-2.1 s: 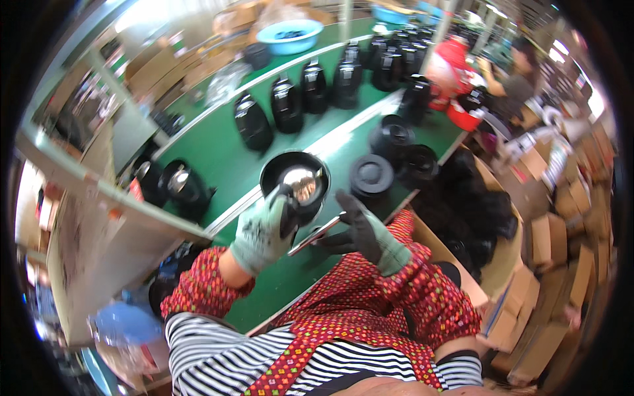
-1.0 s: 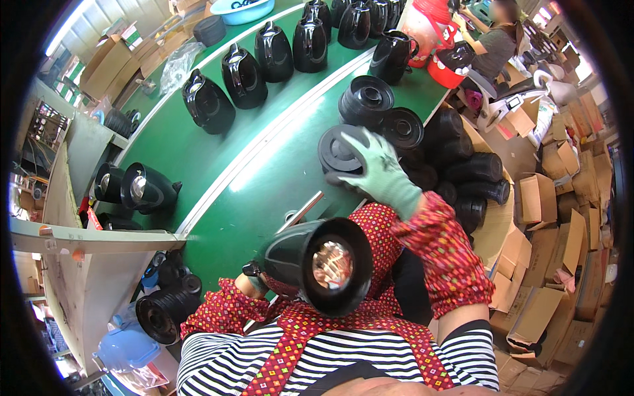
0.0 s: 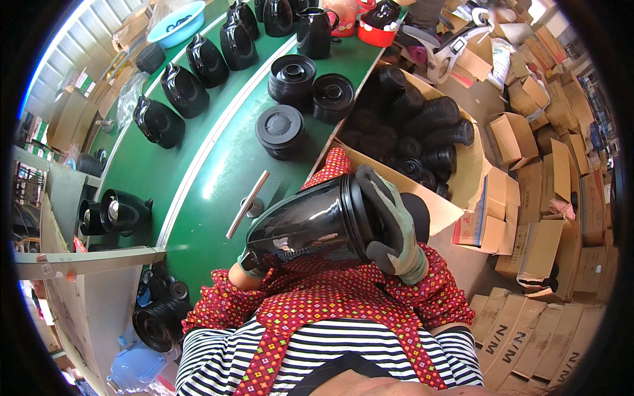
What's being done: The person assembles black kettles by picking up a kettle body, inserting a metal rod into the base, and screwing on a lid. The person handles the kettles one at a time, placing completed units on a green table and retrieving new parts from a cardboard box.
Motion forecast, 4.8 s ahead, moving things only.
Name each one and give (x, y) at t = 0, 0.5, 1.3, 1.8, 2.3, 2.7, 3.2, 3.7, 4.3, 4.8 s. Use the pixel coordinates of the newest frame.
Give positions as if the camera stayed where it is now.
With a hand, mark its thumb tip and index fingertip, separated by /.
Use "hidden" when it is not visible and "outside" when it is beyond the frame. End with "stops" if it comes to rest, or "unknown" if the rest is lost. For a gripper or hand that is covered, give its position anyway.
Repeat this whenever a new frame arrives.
glossy black kettle: (307, 226) (333, 232) (352, 224) (347, 227) (333, 229) (342, 217) (325, 210) (343, 221) (344, 215) (394, 222)
round black base cap: (363, 215) (395, 224) (414, 231) (410, 241) (387, 240) (419, 229) hidden hidden hidden (425, 189)
left hand: (298, 214)/(321, 204) (294, 219)/(291, 194) (314, 217)/(312, 179) (331, 216)/(335, 186) (330, 228)/(338, 199) (309, 209)/(320, 181) (302, 187)/(307, 163) (321, 259)/(347, 210) (330, 250)/(345, 214) (291, 261)/(282, 211)
right hand: (359, 249)/(362, 178) (395, 208)/(377, 196) (417, 203)/(388, 176) (387, 272)/(417, 193) (364, 294)/(384, 213) (406, 244)/(409, 193) (355, 223)/(376, 179) (355, 254)/(350, 219) (365, 244)/(376, 190) (430, 193)/(427, 188)

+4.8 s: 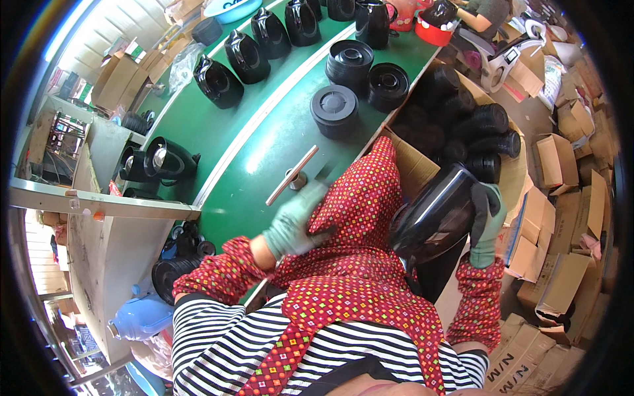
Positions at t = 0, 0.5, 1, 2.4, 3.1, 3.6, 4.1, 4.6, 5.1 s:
glossy black kettle: (434, 216) (407, 228) (431, 205) (427, 208) (426, 201) (409, 216) (287, 148) (190, 111) (198, 102)
metal T-handle wrench: (293, 175) (316, 167) (443, 164) (425, 178) (427, 175) (310, 179) (306, 179) stops
round black base cap: (469, 188) (411, 202) (434, 198) (421, 208) (424, 190) (442, 198) hidden hidden hidden
left hand: (326, 237)/(327, 185) (301, 187)/(300, 161) (434, 155)/(436, 126) (415, 186)/(417, 166) (406, 170)/(414, 159) (302, 189)/(295, 178) (265, 188)/(269, 174) (198, 110)/(197, 118) (188, 157)/(160, 157)
right hand: (473, 193)/(470, 187) (418, 216)/(420, 192) (421, 157)/(418, 144) (415, 201)/(428, 180) (439, 190)/(446, 157) (440, 201)/(445, 188) (370, 147)/(356, 147) (349, 189)/(345, 177) (345, 193)/(339, 180)

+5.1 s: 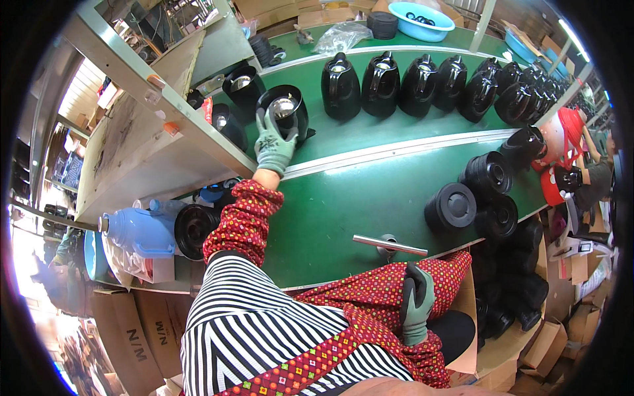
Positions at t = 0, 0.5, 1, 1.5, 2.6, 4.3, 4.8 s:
glossy black kettle: (284, 114) (353, 153) (444, 278) (400, 267) (433, 299) (453, 333) (450, 332)
round black base cap: (457, 205) (457, 205) (457, 205) (457, 205) (471, 321) (465, 352) (460, 350)
left hand: (298, 130)/(272, 107) (341, 180)/(335, 164) (394, 256)/(405, 215) (397, 263)/(419, 252) (411, 267)/(428, 260) (426, 296)/(454, 271) (423, 310)/(451, 278)
right hand: (408, 281)/(411, 267) (418, 266)/(438, 241) (459, 307)/(451, 284) (438, 265)/(433, 238) (460, 341)/(488, 298) (497, 330)/(476, 300) (499, 336)/(472, 304)

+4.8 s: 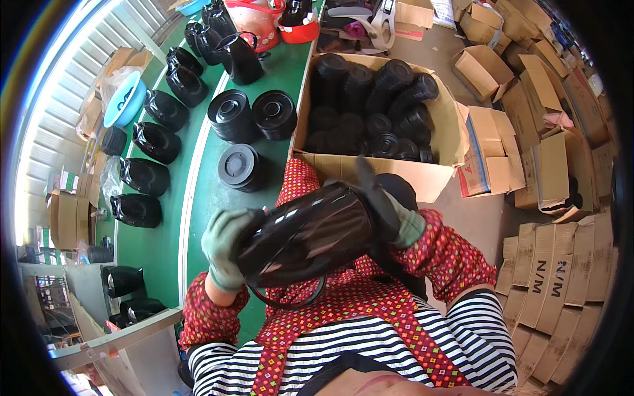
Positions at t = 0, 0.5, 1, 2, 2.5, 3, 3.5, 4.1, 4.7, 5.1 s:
glossy black kettle: (305, 236) (294, 228) (292, 232) (297, 238) (298, 235) (299, 242) (320, 233) (321, 244) (358, 229) (347, 249)
metal T-handle wrench: (250, 243) (250, 243) (250, 243) (250, 243) (250, 243) (250, 243) (250, 243) (250, 243) (254, 230) (256, 221)
round black base cap: (367, 211) (360, 212) (357, 216) (346, 226) (360, 218) hidden hidden hidden (383, 203) (340, 218)
left hand: (278, 251)/(256, 214) (271, 234)/(262, 209) (262, 230)/(272, 206) (270, 222)/(293, 209) (269, 238)/(277, 219) (284, 229)/(277, 182) (311, 268)/(315, 235) (334, 279)/(341, 248) (264, 256)/(236, 216) (251, 245)/(242, 221)
right hand: (365, 161)/(318, 184) (367, 183)/(331, 170) (366, 205)/(328, 177) (356, 277)/(344, 191) (359, 248)/(343, 193) (321, 269)/(294, 211) (336, 267)/(321, 235) (356, 190)/(337, 159) (366, 188)/(361, 189) (355, 216)/(352, 212)

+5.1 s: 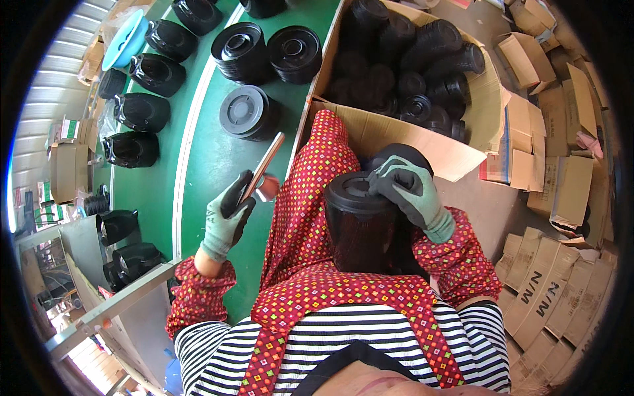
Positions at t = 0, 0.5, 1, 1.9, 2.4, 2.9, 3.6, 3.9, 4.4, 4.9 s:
glossy black kettle: (362, 228) (372, 206) (352, 186) (367, 209) (365, 204) (369, 211) (323, 162) (303, 165) (158, 202) (123, 175)
metal T-handle wrench: (262, 173) (370, 158) (369, 157) (349, 181) (354, 173) (279, 148) (257, 183) stops
round black base cap: (361, 191) (365, 191) (344, 188) (358, 203) (357, 195) (368, 177) hidden hidden hidden hidden
left hand: (253, 203)/(245, 173) (370, 175)/(372, 116) (423, 223)/(431, 196) (336, 184)/(348, 119) (327, 173)/(340, 155) (260, 167)/(256, 164) (290, 225)/(281, 192) (270, 232)/(271, 210) (159, 218)/(165, 211) (122, 175)/(126, 177)
right hand: (378, 192)/(374, 185) (358, 141)/(350, 122) (358, 171)/(348, 146) (345, 155)/(348, 149) (378, 176)/(370, 140) (375, 214)/(379, 165) (371, 122)/(336, 124) (342, 130)/(314, 131) (308, 163)/(302, 150) (316, 160)/(305, 156)

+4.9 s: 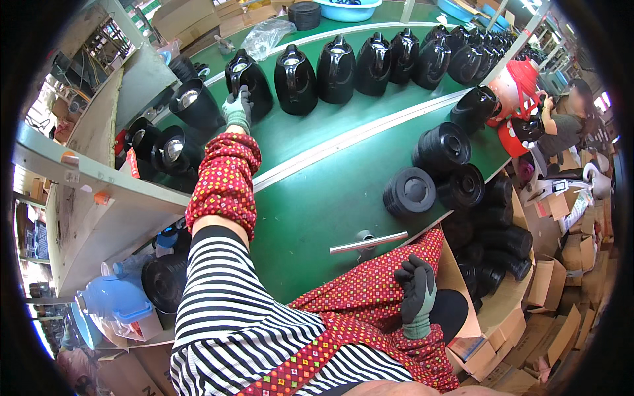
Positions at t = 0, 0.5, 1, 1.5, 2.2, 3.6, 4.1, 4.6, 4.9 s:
glossy black kettle: (196, 104) (194, 102) (251, 141) (417, 270) (364, 263) (440, 307) (447, 311) (440, 314) (439, 311)
round black base cap: (414, 190) (414, 190) (414, 190) (414, 190) (414, 190) (467, 304) (460, 305) (460, 320) (451, 306)
left hand: (244, 85)/(243, 90) (212, 97)/(189, 93) (254, 157)/(244, 141) (359, 280)/(390, 263) (349, 260)/(354, 226) (400, 279)/(403, 219) (397, 272)/(397, 217) (401, 284)/(416, 233) (398, 273)/(405, 218)
right hand: (422, 270)/(412, 257) (420, 267)/(410, 259) (398, 259)/(395, 244) (437, 278)/(417, 255) (411, 249)/(406, 224) (475, 308)/(471, 273) (471, 309)/(474, 276) (437, 331)/(474, 293) (470, 301)/(466, 271)

